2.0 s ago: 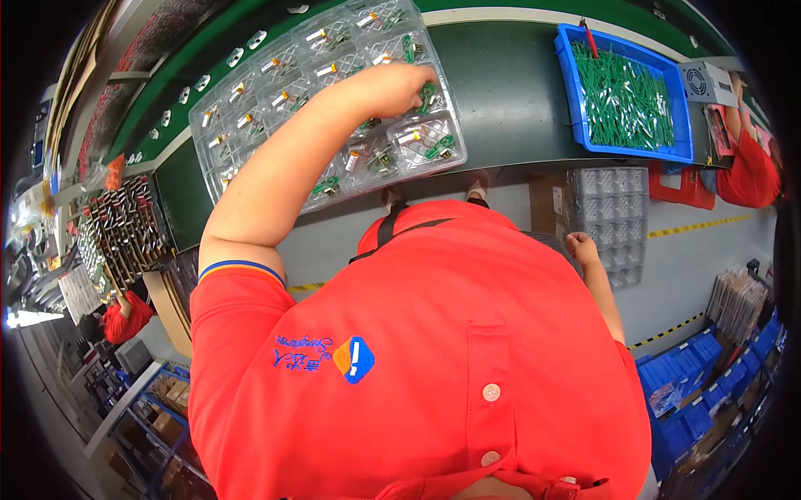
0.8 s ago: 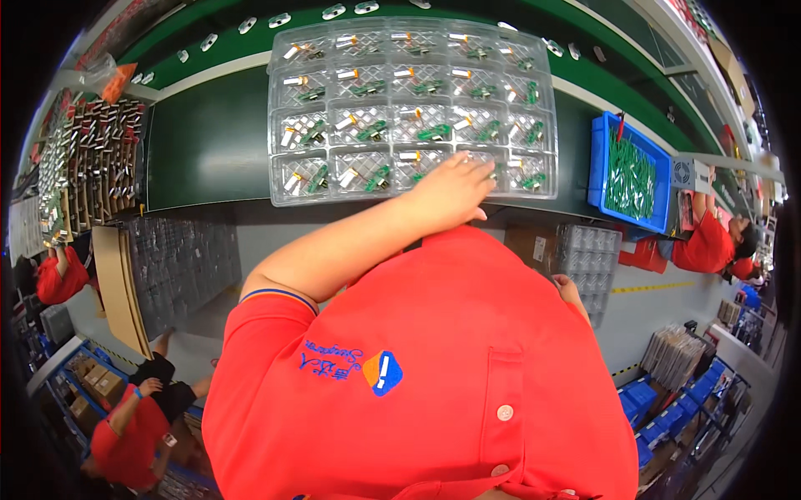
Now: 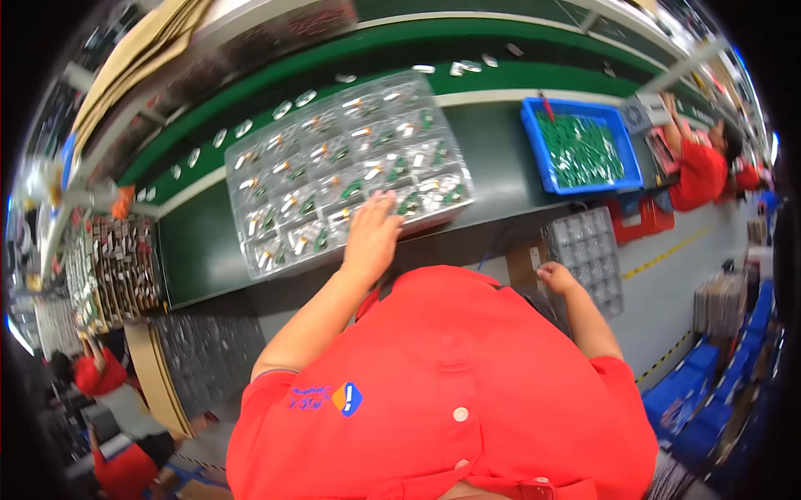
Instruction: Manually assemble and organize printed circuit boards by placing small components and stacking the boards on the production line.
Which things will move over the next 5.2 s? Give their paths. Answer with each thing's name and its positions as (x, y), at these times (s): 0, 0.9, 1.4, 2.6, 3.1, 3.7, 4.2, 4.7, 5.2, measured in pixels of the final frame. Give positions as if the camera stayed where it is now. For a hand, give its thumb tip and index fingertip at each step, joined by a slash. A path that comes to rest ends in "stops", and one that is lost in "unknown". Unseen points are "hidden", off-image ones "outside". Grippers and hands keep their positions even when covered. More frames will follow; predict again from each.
stack of clear plastic trays filled with small circuit boards: (347, 169) (347, 169) (347, 169) (330, 168) (291, 184) (277, 197) (277, 197) (277, 197) (325, 207)
left hand: (397, 233)/(398, 221) (398, 240)/(382, 228) (281, 265)/(251, 257) (252, 260)/(247, 245) (223, 277)/(222, 270) (265, 320)/(265, 316) (348, 344)/(335, 332) (277, 371)/(281, 376) (251, 246)/(263, 248)
right hand: (537, 273)/(539, 273) (566, 230)/(564, 231) (477, 188)/(469, 185) (446, 182)/(450, 167) (412, 203)/(414, 188) (569, 334)/(565, 331) (623, 265)/(625, 263) (431, 192)/(425, 193) (417, 175)/(409, 181)

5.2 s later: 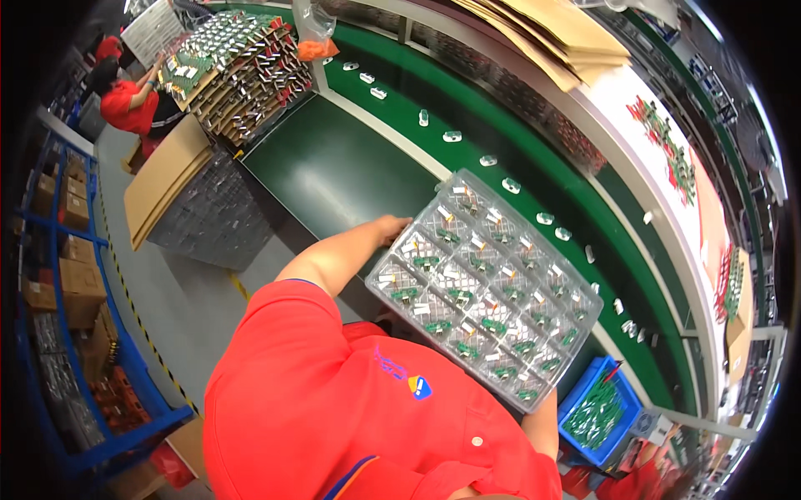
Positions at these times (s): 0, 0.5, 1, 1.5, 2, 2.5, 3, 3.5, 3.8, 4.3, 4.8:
stack of clear plastic trays filled with small circuit boards: (488, 290) (466, 295) (352, 325) (176, 307) (149, 295) (138, 294) (128, 287) stops
left hand: (409, 220)/(410, 231) (387, 227)/(394, 237) (283, 278)/(295, 279) (203, 332)/(213, 332) (188, 348)/(196, 352) (177, 344)/(183, 348) (206, 465)/(210, 453) (206, 415)/(203, 414) (190, 317)/(192, 311) (172, 180)/(188, 178) (163, 150)/(184, 152)
right hand: (544, 353)/(534, 346) (534, 336)/(526, 328) (457, 293)/(452, 282) (246, 261)/(253, 254) (264, 279)/(272, 276) (291, 280)/(299, 277) (332, 409)/(339, 400) (238, 385)/(249, 387) (247, 311)/(250, 313) (322, 242)/(321, 235) (320, 196)/(323, 189)

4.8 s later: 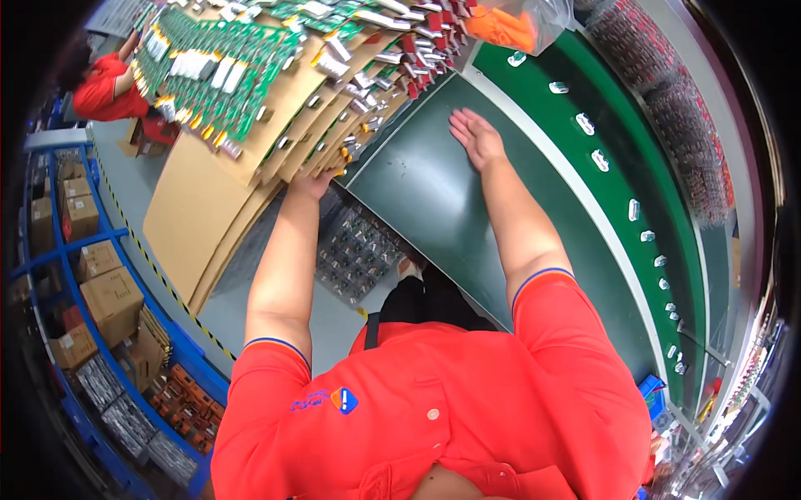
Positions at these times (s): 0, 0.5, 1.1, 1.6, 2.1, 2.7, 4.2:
stack of cardboard sheets with green circuit board panels: (294, 77) (307, 55) (299, 58) (302, 55) (294, 65) (294, 70) (265, 74)
left hand: (298, 144)/(319, 136) (272, 166)/(288, 159) (273, 165)/(286, 161) (282, 147)/(300, 148) (278, 156)/(296, 153) (258, 146)/(278, 140) (251, 156)/(259, 141)
right hand: (471, 118)/(464, 112) (426, 81)/(426, 68) (396, 100)/(392, 97) (400, 91)/(396, 89) (396, 111)/(386, 112) (370, 138)/(363, 107) (373, 110)/(370, 67)

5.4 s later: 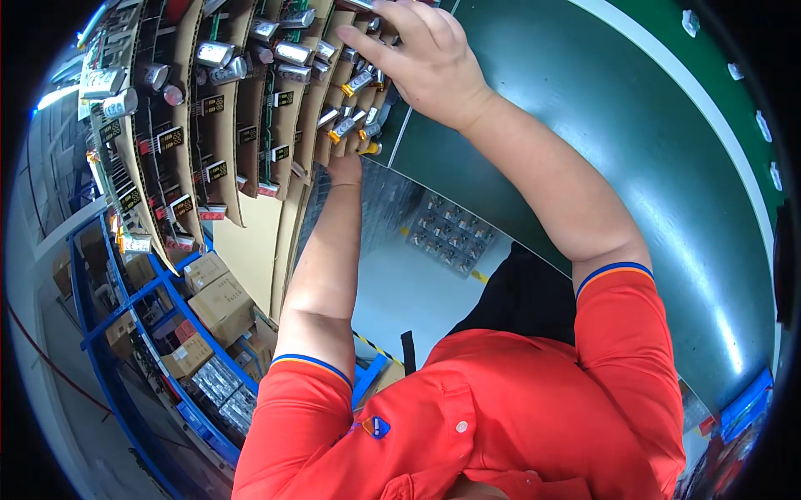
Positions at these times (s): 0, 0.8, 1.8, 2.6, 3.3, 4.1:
stack of cardboard sheets with green circuit board panels: (232, 112) (232, 108) (265, 89) (288, 59) (293, 62) (275, 72)
left hand: (353, 138)/(344, 122) (340, 140)/(343, 126) (342, 149)/(340, 133) (374, 129)/(364, 114) (295, 146)/(318, 113) (304, 170)/(322, 141)
right hand: (388, 46)/(342, 15) (355, 44)/(302, 11) (316, 59)/(231, 62) (356, 69)/(322, 51) (453, 21)/(462, 4) (439, 23)/(448, 11)

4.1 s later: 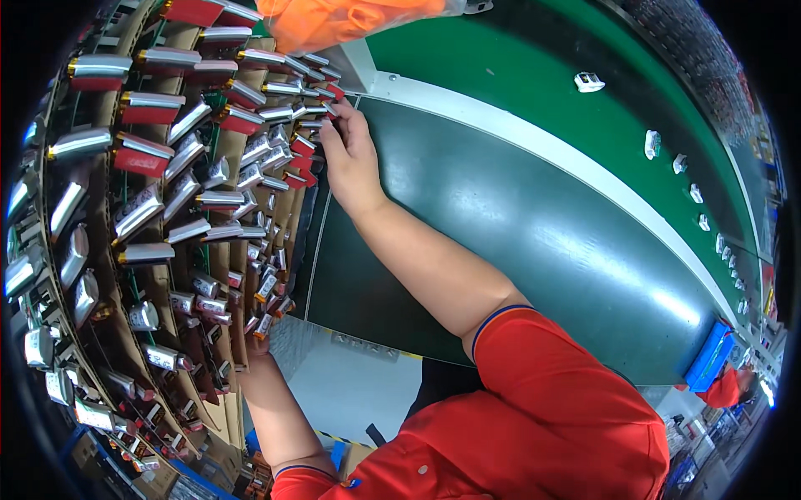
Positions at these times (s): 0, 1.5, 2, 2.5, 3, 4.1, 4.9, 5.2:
stack of cardboard sheets with green circuit board panels: (169, 206) (151, 237) (167, 249) (155, 254) (148, 255) (163, 210) (166, 212) (179, 215)
left hand: (216, 305)/(226, 270) (205, 298)/(223, 260) (213, 301)/(212, 270) (211, 301)/(222, 267) (214, 287)/(234, 254) (212, 245)/(233, 215) (198, 284)/(214, 244) (207, 269)/(221, 229)
right hand: (325, 127)/(334, 109) (320, 115)/(325, 100) (342, 125)/(349, 107) (352, 110)/(347, 103) (340, 113)/(333, 107) (317, 123)/(308, 128) (310, 144)/(299, 153) (339, 142)/(326, 148)

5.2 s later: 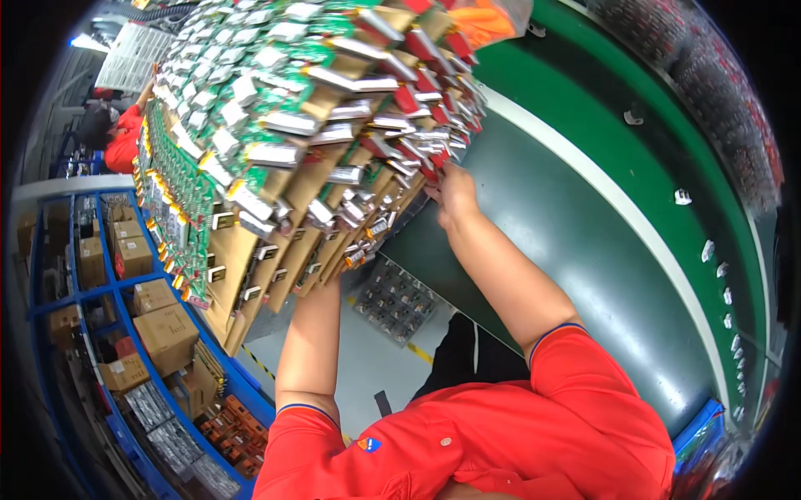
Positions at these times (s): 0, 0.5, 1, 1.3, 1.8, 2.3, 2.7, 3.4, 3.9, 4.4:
stack of cardboard sheets with green circuit board panels: (300, 150) (386, 143) (376, 149) (346, 170) (355, 156) (334, 116) (334, 116) (368, 91) (392, 89) (392, 89)
left hand: (297, 205)/(323, 181) (381, 227)/(400, 207) (437, 210)/(447, 203) (462, 223)/(462, 222) (474, 230)/(466, 225) (425, 256)/(440, 266) (347, 287)/(359, 292) (315, 154)/(333, 150) (340, 180)/(368, 175) (349, 250)/(372, 248)
right hand: (447, 161)/(434, 161) (502, 153)/(482, 151) (515, 152)/(474, 190) (501, 183)/(465, 232) (537, 188)/(507, 233) (584, 255)/(578, 259) (632, 295)/(633, 296) (524, 161)/(498, 154) (610, 184)/(604, 179) (409, 74)/(421, 64)

